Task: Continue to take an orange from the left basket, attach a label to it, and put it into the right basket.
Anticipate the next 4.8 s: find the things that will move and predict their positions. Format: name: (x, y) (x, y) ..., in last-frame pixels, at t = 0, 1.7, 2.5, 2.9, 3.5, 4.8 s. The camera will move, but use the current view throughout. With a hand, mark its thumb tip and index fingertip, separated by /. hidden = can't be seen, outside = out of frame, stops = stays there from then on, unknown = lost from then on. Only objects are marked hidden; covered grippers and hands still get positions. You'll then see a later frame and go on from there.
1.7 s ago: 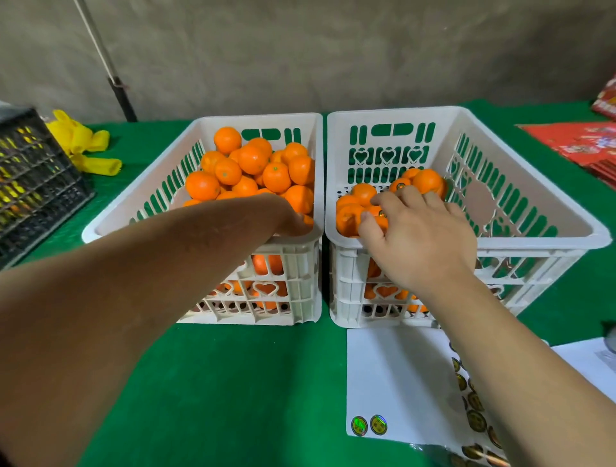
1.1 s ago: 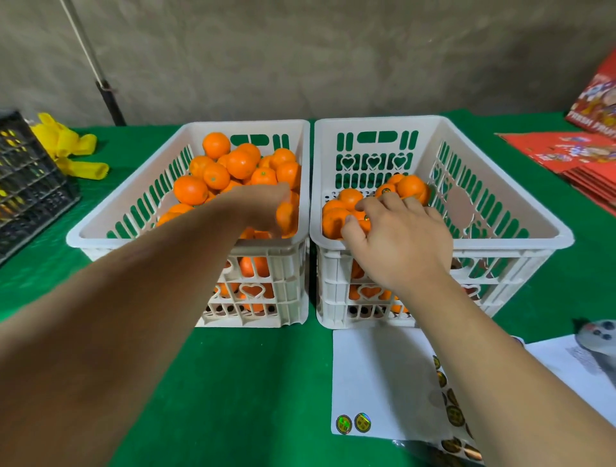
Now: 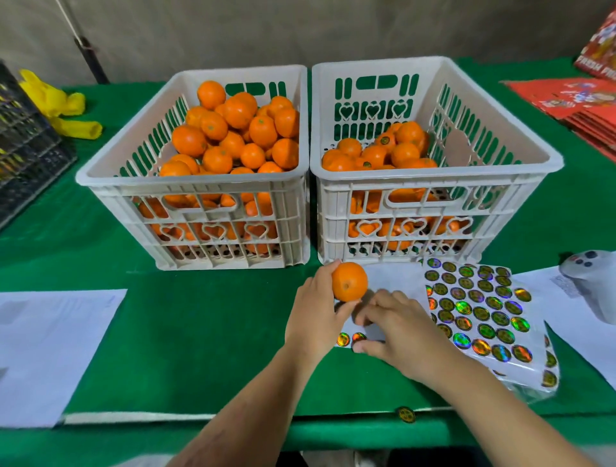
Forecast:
orange: (349, 281) (346, 280) (364, 140) (363, 136) hidden hidden
orange: hidden hidden hidden hidden (254, 143) (343, 277)
left hand: (358, 303)/(335, 262) (353, 301)/(336, 260) (309, 143)/(324, 126) unknown
right hand: (350, 343)/(354, 318) (357, 298)/(353, 254) (356, 188)/(379, 104) (357, 144)/(372, 111) (361, 145)/(367, 127) (357, 354)/(353, 332)

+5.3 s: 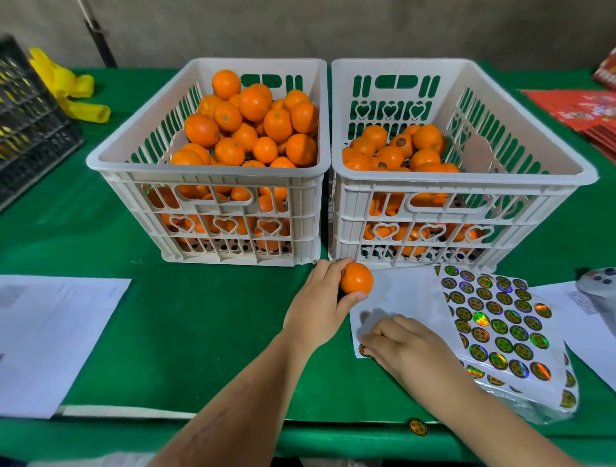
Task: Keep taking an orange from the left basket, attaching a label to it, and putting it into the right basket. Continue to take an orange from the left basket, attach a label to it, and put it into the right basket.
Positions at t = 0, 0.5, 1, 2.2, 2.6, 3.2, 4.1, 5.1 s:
orange: (356, 278) (357, 279) (356, 282) (412, 123) hidden hidden hidden hidden
orange: hidden hidden hidden hidden hidden (215, 138) (348, 289) (406, 299)
round holographic sticker: (364, 350) (363, 351) (365, 271) (402, 135) hidden hidden hidden hidden
white sticker backing sheet: (404, 301) (404, 301) (404, 301) (404, 301) (404, 301) (404, 301) (404, 301) (444, 336)
left hand: (362, 291)/(347, 256) (363, 292)/(348, 258) (366, 298)/(352, 259) (317, 160)/(319, 141) unknown
right hand: (372, 362)/(368, 347) (362, 353)/(367, 346) (365, 274)/(371, 278) (388, 140)/(412, 93) (364, 141)/(374, 119) (371, 142)/(378, 131) (374, 324)/(381, 283) (437, 328)/(460, 290)

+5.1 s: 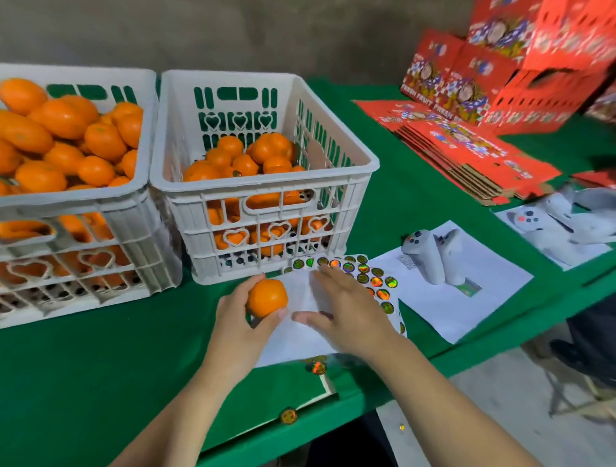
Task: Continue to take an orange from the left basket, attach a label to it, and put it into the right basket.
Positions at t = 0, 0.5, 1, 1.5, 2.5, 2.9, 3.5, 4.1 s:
orange: (268, 298) (263, 299) (246, 284) (255, 301) (196, 310) (219, 328) (220, 326) (207, 320)
white sticker backing sheet: (296, 323) (334, 272) (271, 324) (287, 323) hidden hidden hidden hidden
sheet of holographic stickers: (366, 284) (344, 326) (363, 299) (338, 299) (256, 322) (263, 317) stops
left hand: (284, 309)/(263, 275) (282, 313)/(259, 276) (266, 298)/(242, 263) (276, 314)/(256, 281) (208, 322)/(197, 292) (228, 337)/(222, 305) (233, 336)/(222, 304) (219, 323)/(211, 298)
right hand: (297, 316)/(314, 276) (351, 270)/(356, 250) (276, 309)/(285, 276) (320, 313)/(334, 266) (246, 324)/(249, 286) (238, 322)/(229, 306) (233, 291)/(232, 288) (227, 335)/(211, 301)

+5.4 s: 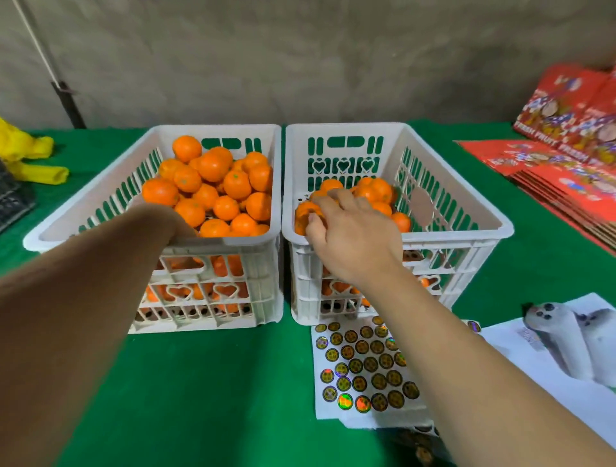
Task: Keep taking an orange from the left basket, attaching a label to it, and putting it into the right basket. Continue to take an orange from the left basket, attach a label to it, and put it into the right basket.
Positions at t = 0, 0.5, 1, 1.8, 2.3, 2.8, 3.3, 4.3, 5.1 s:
orange: hidden hidden (216, 200) (318, 354) (318, 351) (316, 351) (314, 351) (311, 363) hidden
round holographic sticker: hidden hidden hidden hidden (347, 343) (322, 340) (323, 351) (319, 374) hidden
right hand: (315, 213)/(316, 198) (318, 214)/(319, 205) (317, 212)/(317, 204) (344, 353)/(348, 323) (348, 356)/(349, 337) (322, 351)/(310, 326) (321, 359)/(312, 319) (306, 387)/(296, 331) (313, 208)/(330, 171)

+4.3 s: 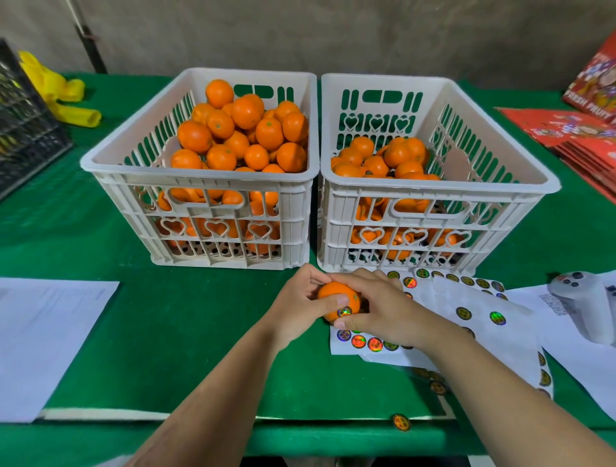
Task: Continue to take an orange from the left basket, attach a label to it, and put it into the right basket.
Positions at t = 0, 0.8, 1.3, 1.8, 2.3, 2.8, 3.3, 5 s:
orange: hidden hidden hidden (212, 129) (341, 286) (354, 304) (350, 304) hidden
right hand: (332, 321)/(325, 273) (355, 149)/(373, 114) (358, 154)/(373, 123) (360, 154)/(371, 130) (380, 262)/(384, 240) (407, 286)/(408, 281) (355, 305)/(361, 305) (356, 157)/(364, 139)

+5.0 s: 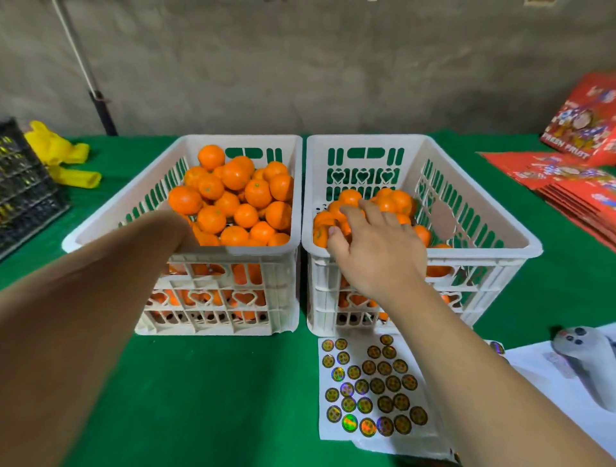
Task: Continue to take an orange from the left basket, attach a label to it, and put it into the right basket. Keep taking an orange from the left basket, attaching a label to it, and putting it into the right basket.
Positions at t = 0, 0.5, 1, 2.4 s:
orange: hidden (228, 184) (319, 354) (320, 357)
right hand: (335, 226)/(345, 204) (338, 226)/(344, 209) (345, 279)/(344, 256) (377, 357)/(379, 362)

